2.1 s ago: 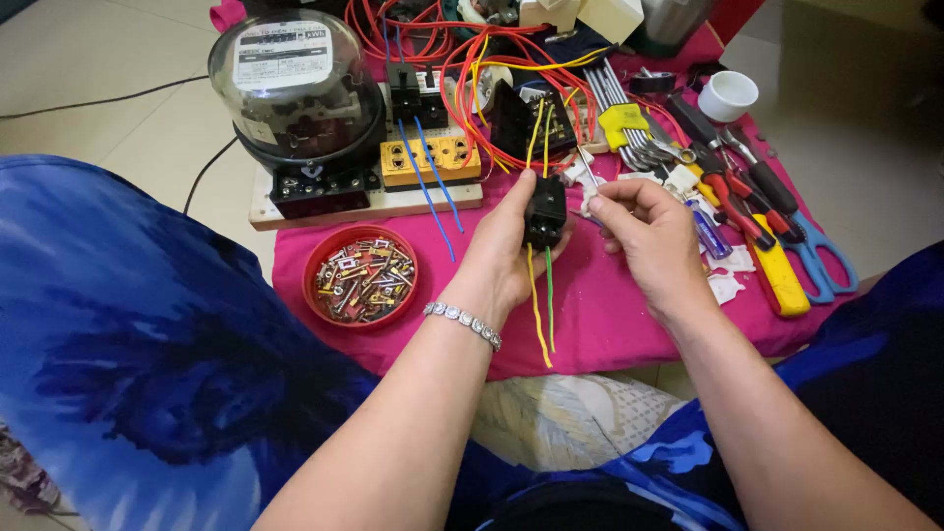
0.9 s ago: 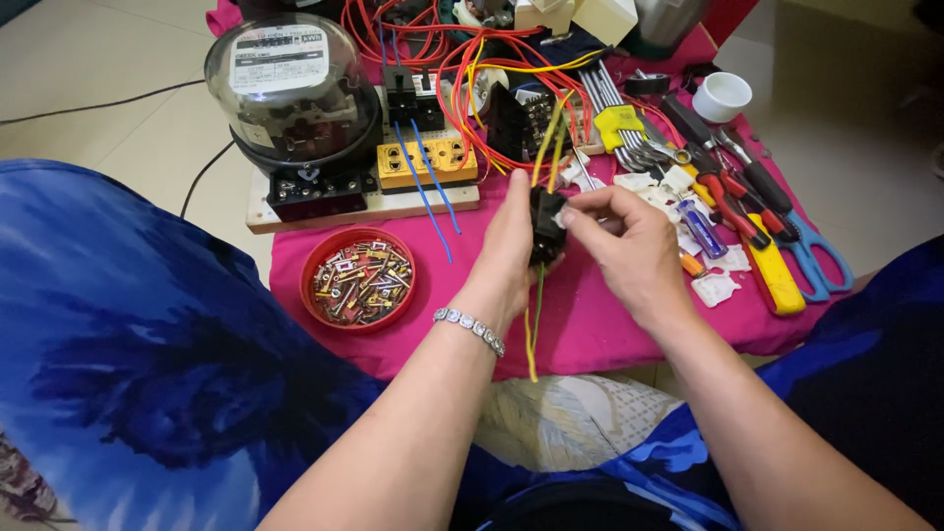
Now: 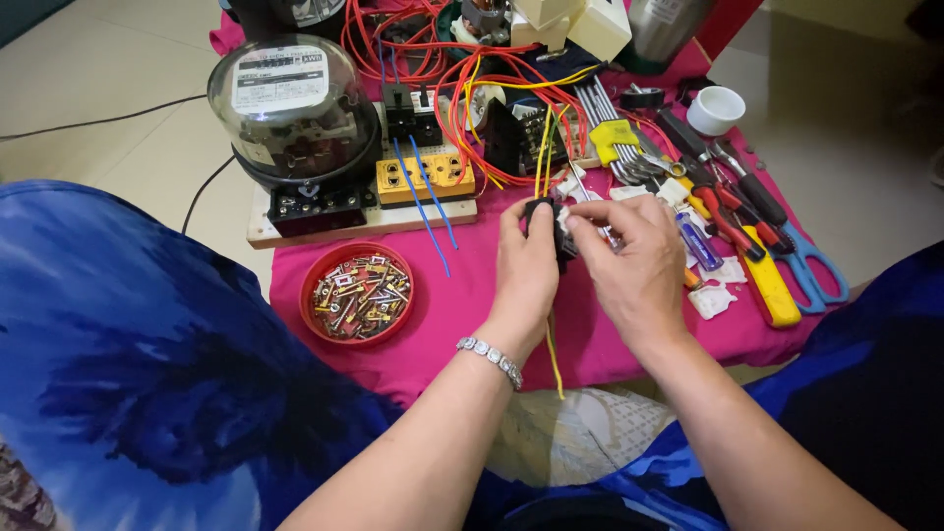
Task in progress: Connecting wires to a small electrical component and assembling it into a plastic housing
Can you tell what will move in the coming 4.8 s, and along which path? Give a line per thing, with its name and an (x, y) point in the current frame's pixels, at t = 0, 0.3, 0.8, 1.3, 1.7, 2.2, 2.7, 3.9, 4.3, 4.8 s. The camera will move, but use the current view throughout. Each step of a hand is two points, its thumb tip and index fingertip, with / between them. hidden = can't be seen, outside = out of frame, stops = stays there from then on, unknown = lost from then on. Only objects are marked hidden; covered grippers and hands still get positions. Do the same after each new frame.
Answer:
small black component with yellow and green wires: (547, 230) (548, 230) (555, 223) (574, 227) (555, 220) (573, 225) (575, 226) (537, 230) (538, 227) (535, 223)
small white wipe: (565, 223) (567, 225) (577, 216) (601, 230) (583, 220) (599, 213) (601, 220) (552, 226) (541, 239) (538, 239)
left hand: (540, 207)/(532, 204) (550, 212)/(537, 205) (561, 219)/(546, 196) (582, 224)/(566, 199) (560, 209)/(546, 194) (578, 214)/(565, 195) (579, 213)/(566, 194) (525, 203)/(518, 204) (517, 207)/(512, 211) (509, 199)/(507, 207)
right hand: (575, 225)/(576, 214) (578, 228)/(580, 221) (582, 221)/(582, 219) (597, 219)/(603, 235) (591, 226)/(590, 227) (603, 217)/(606, 213) (604, 217)/(604, 223) (555, 239)/(559, 226) (543, 250)/(544, 234) (548, 248)/(543, 233)

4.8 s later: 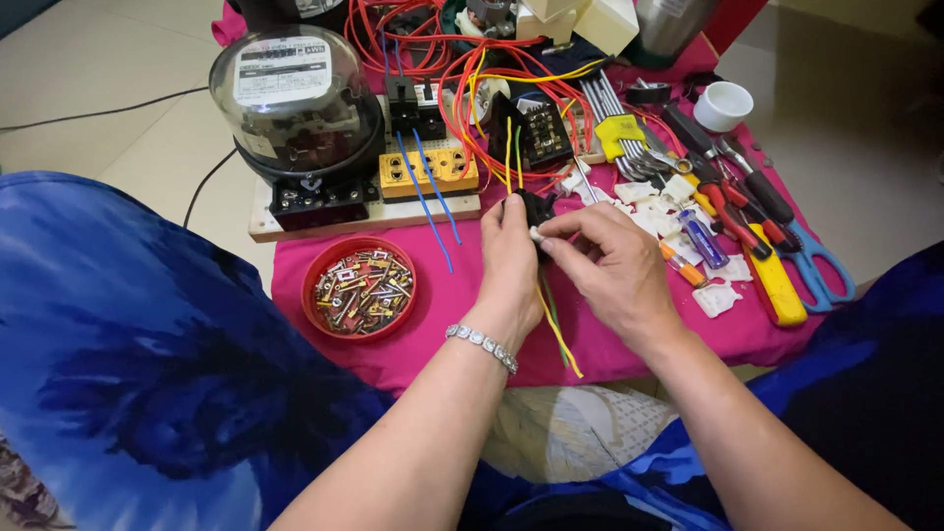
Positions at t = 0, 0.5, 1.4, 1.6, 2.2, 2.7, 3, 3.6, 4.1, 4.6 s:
small black component with yellow and green wires: (534, 218) (532, 217) (568, 240) (571, 225) (553, 220) (555, 236) (554, 227) (524, 217) (496, 167) (392, 102)
small white wipe: (537, 235) (558, 227) (591, 199) (628, 188) (541, 227) (554, 215) (610, 179) (518, 226) (585, 187) (569, 211)
left hand: (508, 195)/(505, 203) (499, 182)/(500, 192) (576, 188)/(581, 225) (550, 173)/(580, 212) (523, 172)/(565, 206) (544, 182)/(570, 217) (534, 174)/(572, 210) (496, 185)/(534, 218) (488, 154)/(496, 167) (411, 142)/(369, 71)
right hand: (547, 244)/(542, 228) (569, 240)/(567, 225) (597, 209)/(592, 197) (628, 194)/(631, 185) (549, 238)/(548, 222) (563, 223)/(561, 207) (610, 189)/(612, 182) (526, 236)/(523, 222) (598, 199)/(598, 188) (576, 222)/(575, 211)

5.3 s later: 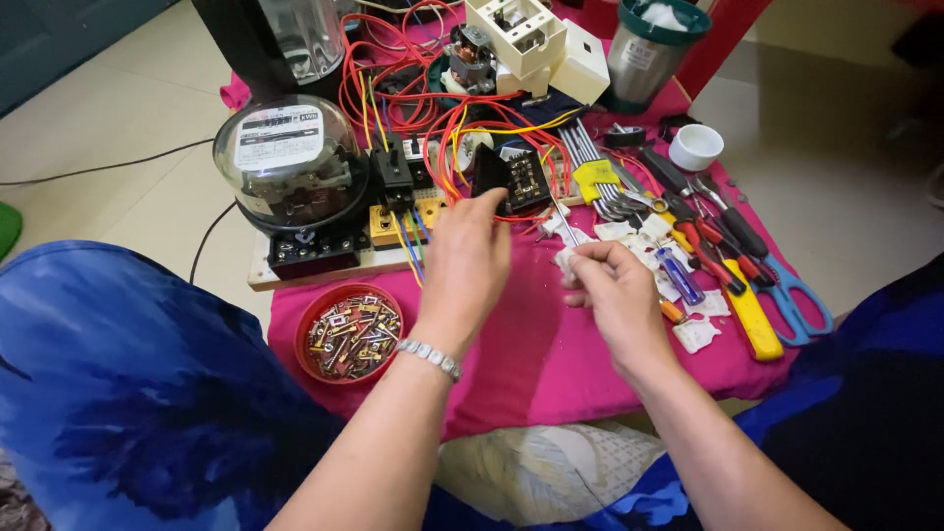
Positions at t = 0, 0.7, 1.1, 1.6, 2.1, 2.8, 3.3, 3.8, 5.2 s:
small white wipe: (566, 263) (577, 267) (606, 252) (603, 256) (599, 249) (592, 253) (565, 270) (554, 285) (526, 309)
black rectangular block with brass terminals: (488, 174) (487, 176) (538, 223) (555, 277) (539, 262) (537, 278) (531, 277) (532, 280) (541, 282)
left hand: (501, 226)/(506, 192) (494, 205)/(495, 197) (503, 248)/(510, 213) (532, 330)/(529, 272) (526, 296)/(522, 268) (536, 309)/(505, 242) (536, 312)/(506, 245) (534, 316)/(509, 243) (527, 320)/(525, 254)
right hand: (572, 261)/(570, 257) (581, 265)/(580, 261) (621, 252)/(618, 235) (604, 269)/(612, 242) (598, 261)/(605, 237) (599, 260)/(602, 248) (567, 278)/(569, 272) (560, 287)/(561, 283) (532, 315)/(533, 308)

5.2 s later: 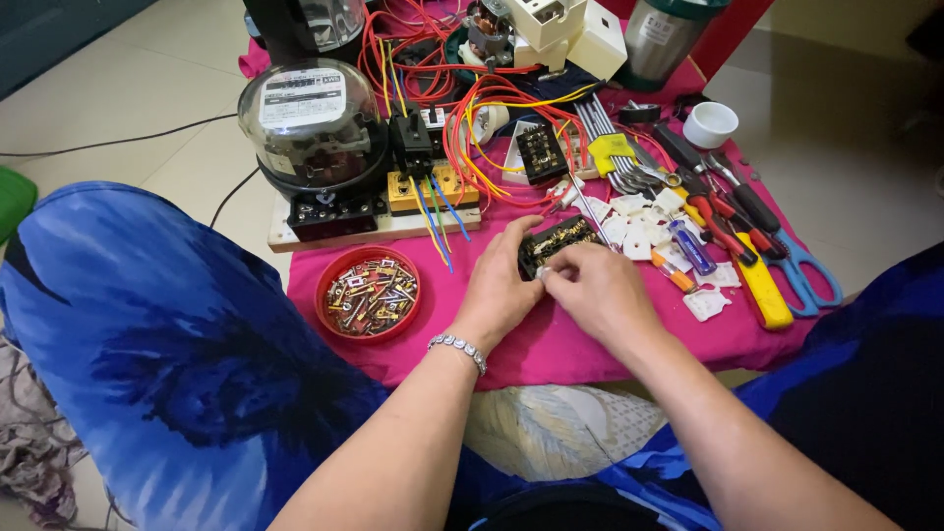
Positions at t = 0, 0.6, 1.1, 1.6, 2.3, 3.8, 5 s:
small white wipe: (543, 273) (574, 257) (609, 233) (592, 222) (576, 240) (636, 218) (562, 246)
black rectangular block with brass terminals: (559, 245) (558, 246) (550, 241) (564, 244) (552, 242) (578, 223) (540, 246)
left hand: (544, 282)/(545, 217) (541, 286)/(540, 217) (557, 268)/(535, 228) (573, 278)/(560, 218) (559, 271)/(545, 221) (586, 263)/(560, 273) (540, 223)/(530, 231)
right hand: (549, 278)/(549, 273) (582, 261)/(583, 257) (615, 241)/(617, 235) (601, 225)/(603, 221) (584, 248)/(584, 233) (625, 222)/(630, 218) (564, 250)/(564, 240)

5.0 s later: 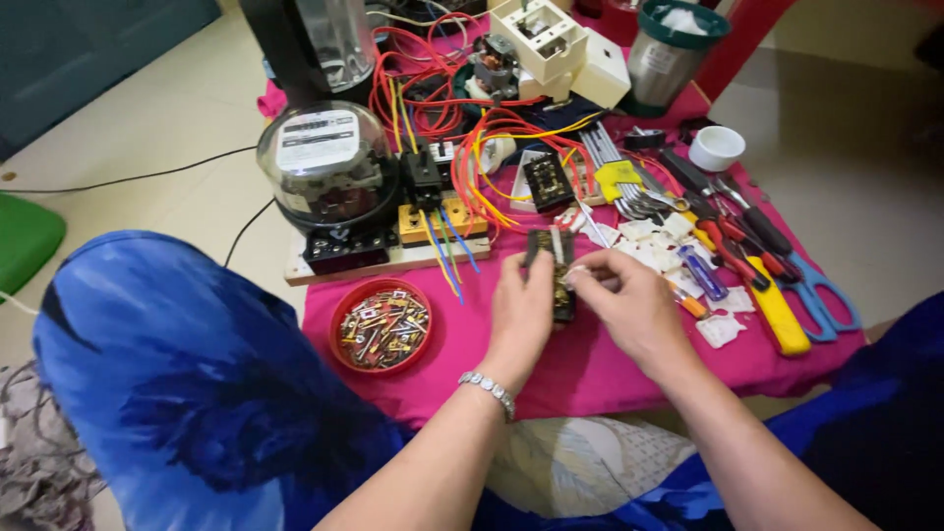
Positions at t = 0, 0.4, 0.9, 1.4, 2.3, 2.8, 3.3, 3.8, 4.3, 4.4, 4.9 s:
small white wipe: (572, 274) (573, 281) (577, 281) (568, 293) (555, 303) (573, 284) (589, 273) (581, 273) (588, 270) (602, 254) (607, 251)
black rectangular block with brass terminals: (550, 274) (551, 275) (554, 280) (544, 279) (528, 268) (549, 276) (562, 287) (556, 282) (553, 274) (557, 273) (571, 286)
left hand: (550, 253)/(540, 259) (546, 251)/(538, 261) (554, 257)/(546, 268) (539, 255)/(531, 263) (524, 248)/(513, 258) (552, 251)/(540, 254) (561, 262)/(556, 257) (557, 256)/(548, 253) (547, 252)/(540, 246) (552, 251)/(545, 243) (570, 263)/(562, 250)
right hand: (574, 279)/(574, 268) (578, 287)/(573, 275) (578, 290)/(577, 275) (571, 301)/(567, 291) (561, 311)/(557, 304) (576, 293)/(574, 283) (590, 276)/(591, 267) (579, 279)/(580, 269) (592, 275)/(593, 267) (604, 260)/(605, 255) (605, 261)/(604, 252)

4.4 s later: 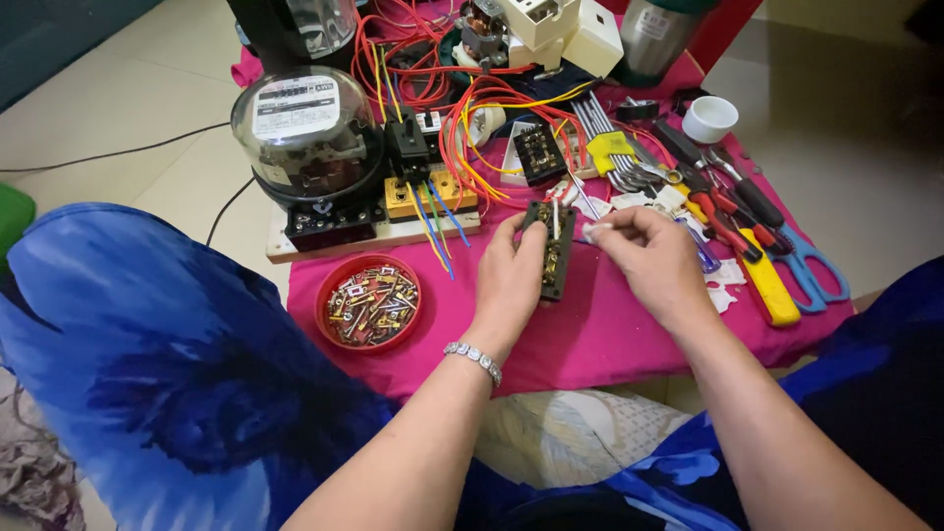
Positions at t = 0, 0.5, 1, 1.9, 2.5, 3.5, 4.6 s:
small white wipe: (593, 232) (599, 229) (606, 226) (555, 258) (568, 252) (587, 235) (585, 230)
black rectangular block with brass terminals: (547, 251) (562, 264) (571, 267) (520, 225) (526, 228) (538, 224) (553, 229)
left hand: (542, 227)/(535, 220) (561, 239)/(553, 227) (576, 246)/(572, 235) (529, 226)/(516, 219) (530, 233)/(512, 220) (547, 236)/(525, 210) (538, 222)/(537, 215)
right hand: (596, 237)/(596, 232) (596, 239)/(596, 230) (611, 222)/(610, 218) (561, 261)/(565, 251) (573, 257)/(572, 250) (588, 239)/(591, 230) (591, 237)/(592, 228)

